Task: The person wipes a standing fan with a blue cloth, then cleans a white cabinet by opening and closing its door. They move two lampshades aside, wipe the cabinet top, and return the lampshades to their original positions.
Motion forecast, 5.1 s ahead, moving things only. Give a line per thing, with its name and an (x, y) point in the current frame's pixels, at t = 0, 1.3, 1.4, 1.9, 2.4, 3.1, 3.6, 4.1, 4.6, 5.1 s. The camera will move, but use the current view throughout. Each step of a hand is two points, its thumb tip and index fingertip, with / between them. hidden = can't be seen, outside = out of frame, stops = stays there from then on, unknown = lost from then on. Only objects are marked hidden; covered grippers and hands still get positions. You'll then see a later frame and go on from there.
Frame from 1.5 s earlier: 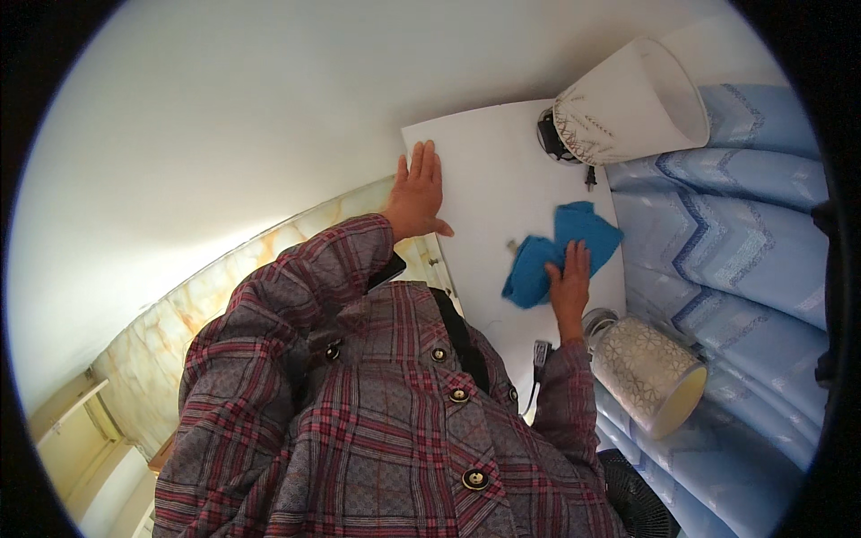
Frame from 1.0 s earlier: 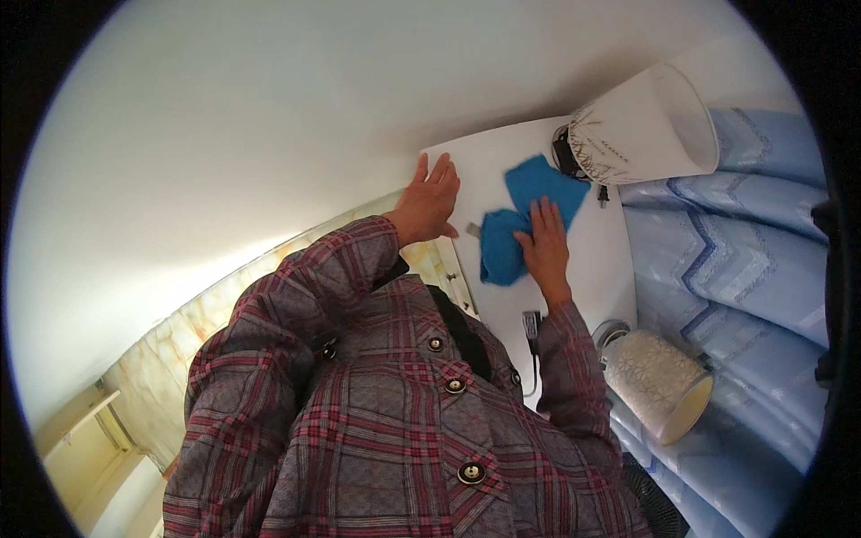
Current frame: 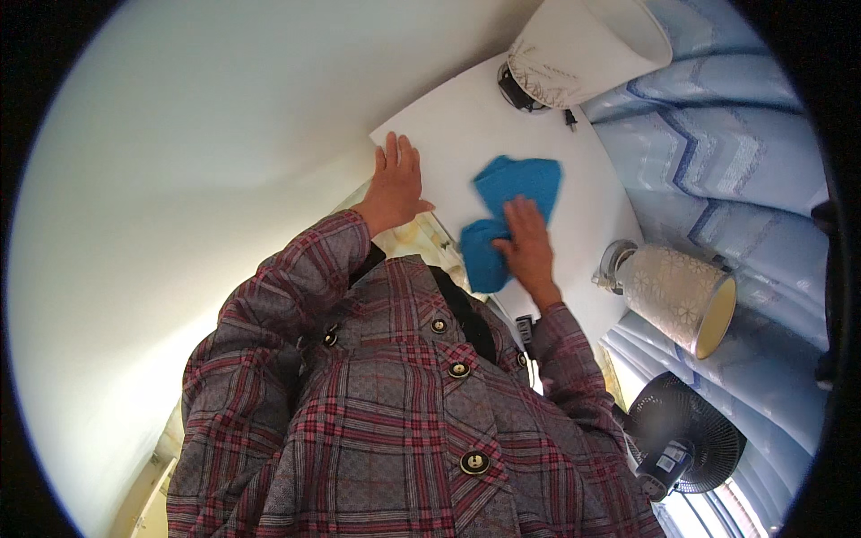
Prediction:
blue cloth: (509, 217) (567, 307) (564, 303) (552, 301) (554, 265) (489, 185) (507, 186) (537, 298) (558, 328) (647, 322)
left hand: (428, 206)/(412, 150) (468, 249)/(495, 194) (468, 250)/(496, 195) (467, 255)/(497, 200) (441, 207)/(443, 146) (410, 206)/(426, 159) (381, 182)/(384, 132) (409, 209)/(437, 171) (495, 246)/(526, 221) (597, 289)/(636, 234)
right hand: (498, 243)/(509, 204) (550, 317)/(577, 299) (546, 311)/(573, 293) (531, 316)/(553, 290) (539, 282)/(561, 253) (476, 208)/(490, 175) (490, 201)/(512, 172) (519, 311)/(543, 292) (556, 338)/(563, 330) (655, 332)/(657, 324)

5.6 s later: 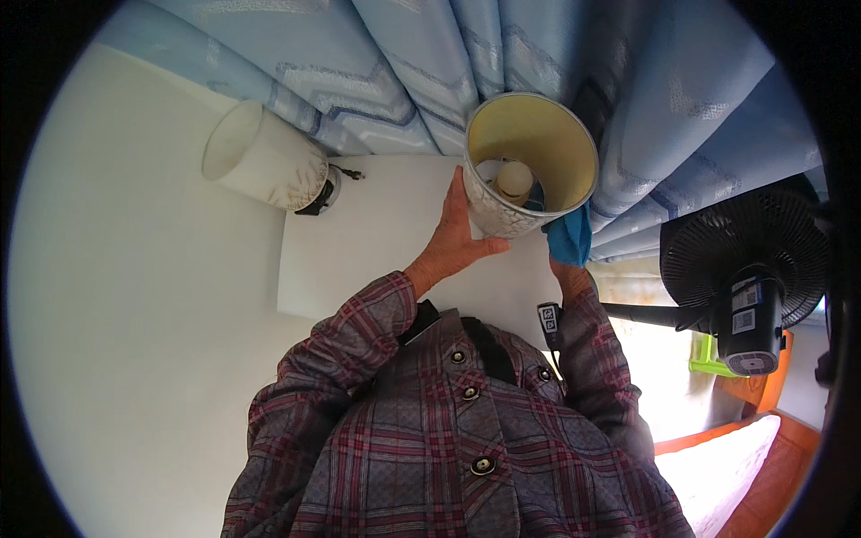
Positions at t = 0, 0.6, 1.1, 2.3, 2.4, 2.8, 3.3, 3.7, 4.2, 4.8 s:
blue cloth: (569, 235) (494, 263) (499, 213) (465, 253) (466, 236) (467, 266) (473, 235) (465, 245) (483, 224) (481, 187)
patterned lamp with yellow-lined shade: (527, 165) (428, 185) (381, 191) (393, 204) (381, 205) (362, 203) (364, 204) (365, 206) (372, 208) (367, 214)
left hand: (506, 247)/(457, 169) (422, 266)/(380, 191) (404, 269)/(320, 196) (374, 262)/(381, 237) (387, 264)/(391, 235) (385, 258)/(387, 244) (371, 255)/(378, 240) (398, 267)/(411, 234) (369, 251)/(387, 241) (402, 268)/(402, 248)
right hand: (559, 203)/(557, 191) (502, 231)/(479, 224) (509, 209)/(513, 193) (465, 238)/(472, 217) (475, 232)/(484, 209) (483, 247)/(489, 224) (492, 244)/(494, 224) (490, 242)/(491, 222) (498, 236)/(502, 214) (496, 224)/(489, 198)

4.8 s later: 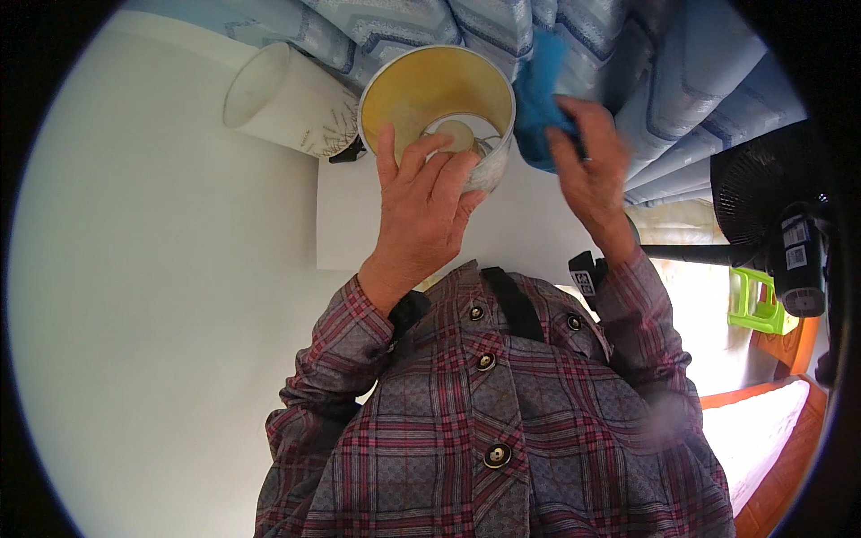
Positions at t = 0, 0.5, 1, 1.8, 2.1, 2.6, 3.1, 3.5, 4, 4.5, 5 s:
blue cloth: (542, 108) (514, 101) (528, 166) (553, 171) (539, 198) (540, 195) (531, 213) (546, 195) (533, 205) (518, 201) (504, 223)
left hand: (470, 191)/(472, 167) (445, 182)/(457, 158) (453, 180)/(447, 158) (413, 182)/(401, 139) (451, 186)/(438, 145) (392, 174)/(374, 125) (452, 183)/(435, 146) (416, 169)/(392, 124) (442, 179)/(425, 135) (443, 181)/(433, 146) (422, 172)/(404, 137)
right hand: (561, 146)/(551, 119) (538, 136)/(527, 113) (540, 199)/(540, 178) (564, 195)/(569, 179) (554, 193)/(559, 181) (558, 207)/(559, 186) (565, 198)/(563, 185) (568, 195)/(568, 183) (555, 198)/(555, 185) (543, 201)/(543, 188) (533, 217)/(531, 202)

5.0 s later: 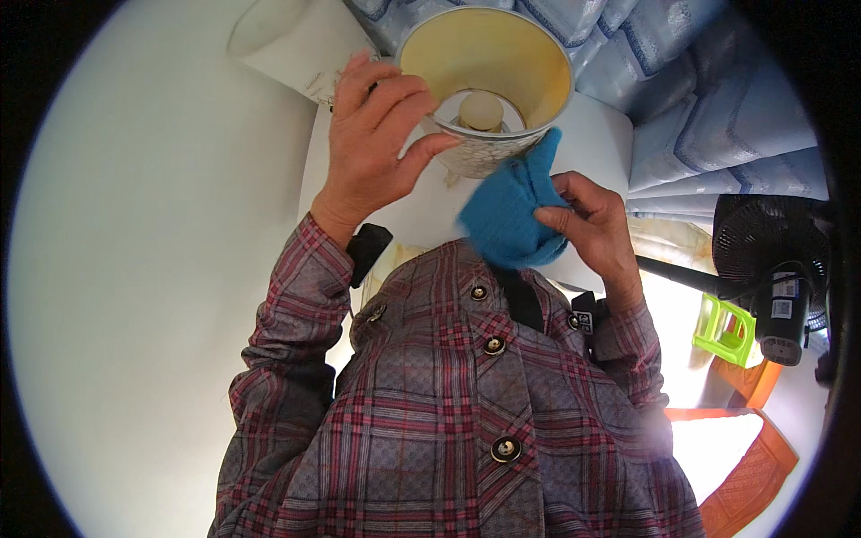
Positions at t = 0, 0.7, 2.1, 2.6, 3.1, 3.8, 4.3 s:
blue cloth: (515, 208) (546, 190) (543, 187) (542, 218) (505, 213) (521, 209) (524, 224)
patterned lamp with yellow-lined shade: (483, 91) (480, 92) (484, 91) (502, 96) (515, 93) (560, 82) (534, 65)
left hand: (448, 139)/(441, 97) (463, 145)/(457, 111) (461, 148)/(436, 93) (447, 184)/(414, 140) (478, 172)/(452, 127) (504, 148)/(473, 108) (325, 102)/(303, 65)
right hand: (547, 209)/(547, 194) (571, 168)/(574, 160) (571, 170)/(577, 163) (553, 205)/(562, 181) (509, 191)/(517, 160) (529, 190)/(538, 165) (534, 214)/(538, 193)

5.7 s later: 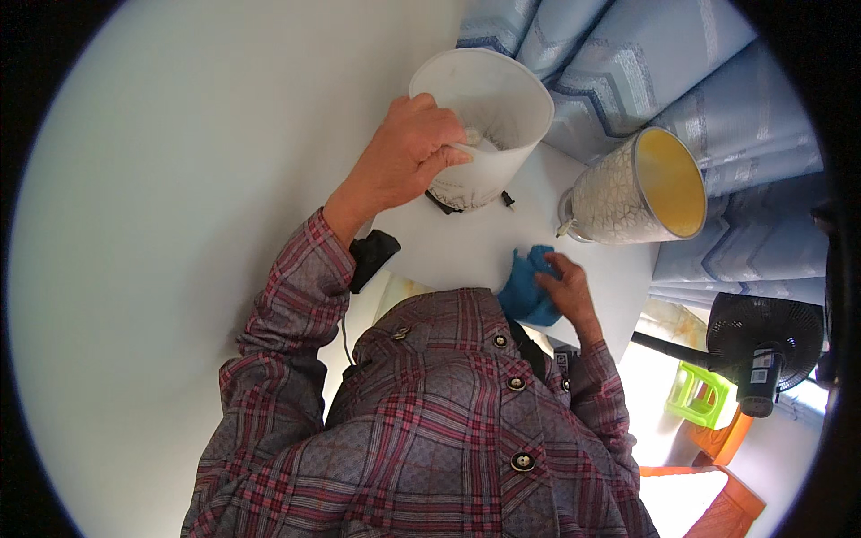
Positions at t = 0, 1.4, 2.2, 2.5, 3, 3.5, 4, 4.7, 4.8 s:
blue cloth: (529, 288) (541, 238) (514, 217) (536, 178) (539, 189) (547, 166) (535, 216) (534, 242) (559, 194)
white lamp with black cord: (479, 128) (448, 168) (440, 177) (440, 175) (457, 178) (454, 179) (463, 168) stops
left hand: (464, 159)/(453, 148) (452, 219)/(445, 199) (445, 233)/(467, 209) (476, 235)/(489, 205) (455, 232)/(479, 220) (429, 220)/(385, 173) (419, 177)/(403, 129) (430, 188)/(428, 167) (423, 180)/(421, 156)
right hand: (538, 275)/(545, 257) (534, 228)/(540, 216) (531, 222)/(532, 206) (552, 201)/(556, 184) (548, 204)/(551, 188) (553, 200)/(557, 189) (544, 221)/(546, 209) (544, 227)/(551, 213) (559, 217)/(567, 204)

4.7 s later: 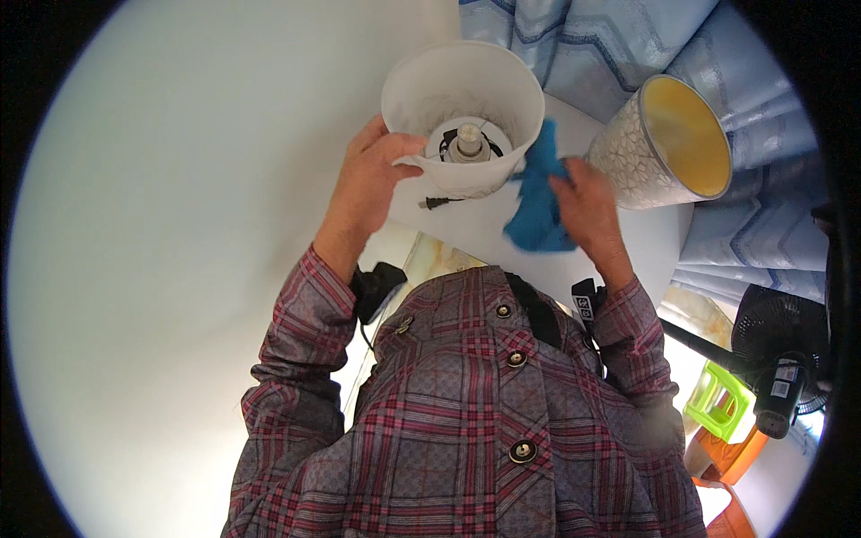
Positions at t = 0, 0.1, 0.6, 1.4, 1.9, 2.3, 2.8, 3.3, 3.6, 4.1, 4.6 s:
blue cloth: (540, 196) (565, 146) (570, 130) (540, 208) (542, 188) (534, 219) (545, 230) (541, 201) (532, 197) (531, 189) (536, 183)
white lamp with black cord: (463, 120) (460, 116) (455, 115) (462, 122) (446, 119) (459, 130) (456, 131) (451, 129) (451, 132) (442, 121) (442, 129)
left hand: (412, 129)/(420, 114) (404, 122)/(413, 104) (427, 137)/(428, 127) (417, 136)/(420, 121) (404, 146)/(405, 142) (402, 137)/(408, 119) (403, 162)/(419, 143) (396, 162)/(408, 159) (401, 171)/(424, 171) (377, 131)/(393, 131) (386, 155)/(411, 152)
right hand: (550, 181)/(559, 167) (565, 170)/(575, 157) (572, 168)/(580, 149) (561, 192)/(557, 177) (573, 180)/(569, 160) (561, 195)/(554, 177) (560, 212)/(546, 193) (578, 194)/(563, 166) (565, 210)/(541, 195) (560, 207)/(532, 183) (566, 204)/(539, 183)

